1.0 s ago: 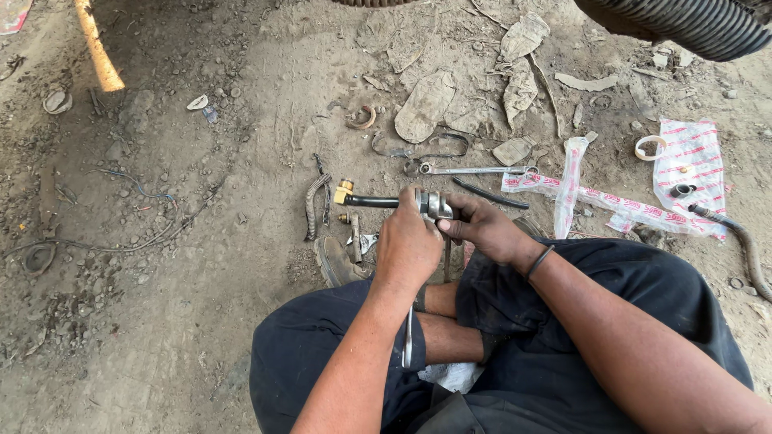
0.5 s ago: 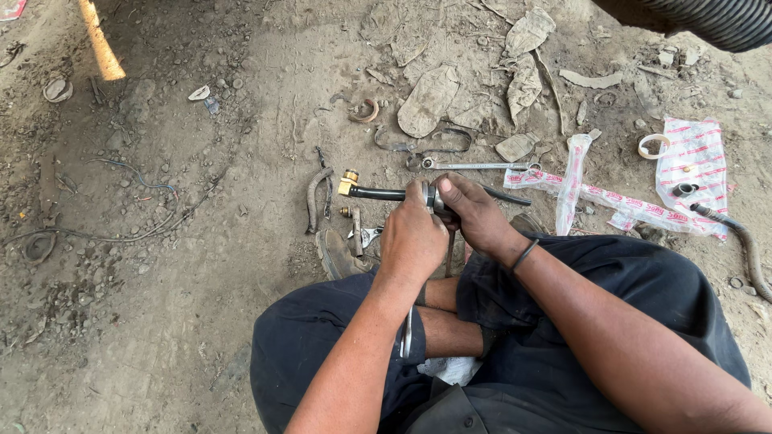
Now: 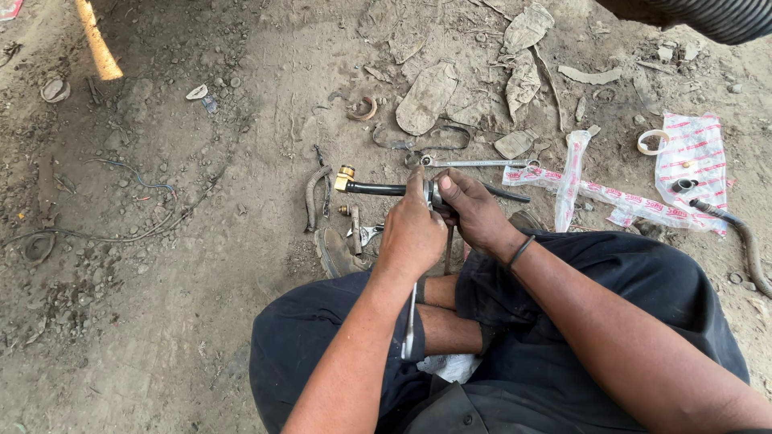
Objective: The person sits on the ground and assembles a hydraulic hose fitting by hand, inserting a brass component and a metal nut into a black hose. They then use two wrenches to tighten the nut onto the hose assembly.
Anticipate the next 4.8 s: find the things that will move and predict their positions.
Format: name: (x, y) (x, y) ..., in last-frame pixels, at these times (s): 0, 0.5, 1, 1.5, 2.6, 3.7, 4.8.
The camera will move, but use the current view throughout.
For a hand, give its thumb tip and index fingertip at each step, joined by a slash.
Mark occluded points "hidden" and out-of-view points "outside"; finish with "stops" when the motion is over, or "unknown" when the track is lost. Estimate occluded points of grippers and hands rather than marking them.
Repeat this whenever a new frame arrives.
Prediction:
black hose with brass elbow fitting: (388, 189) (386, 189) (388, 190) (397, 185) (418, 180) (432, 156) (425, 161)
long silver wrench: (414, 295) (408, 297) (400, 296) (417, 296) (450, 252) (454, 235) (455, 236)
dark brownish wrench: (449, 247) (447, 248) (449, 248) (458, 240) (468, 232) (476, 228) (473, 221)
left hand: (430, 213)/(412, 168) (428, 211)/(413, 163) (429, 214)/(414, 157) (442, 207)/(427, 175) (454, 288)/(441, 274) (456, 265)/(448, 273) (458, 260)/(451, 269)
right hand: (444, 180)/(434, 194) (440, 182)/(435, 197) (441, 185)/(437, 202) (457, 168)/(440, 185) (451, 168)/(459, 185) (459, 154)/(460, 177) (446, 160)/(448, 177)

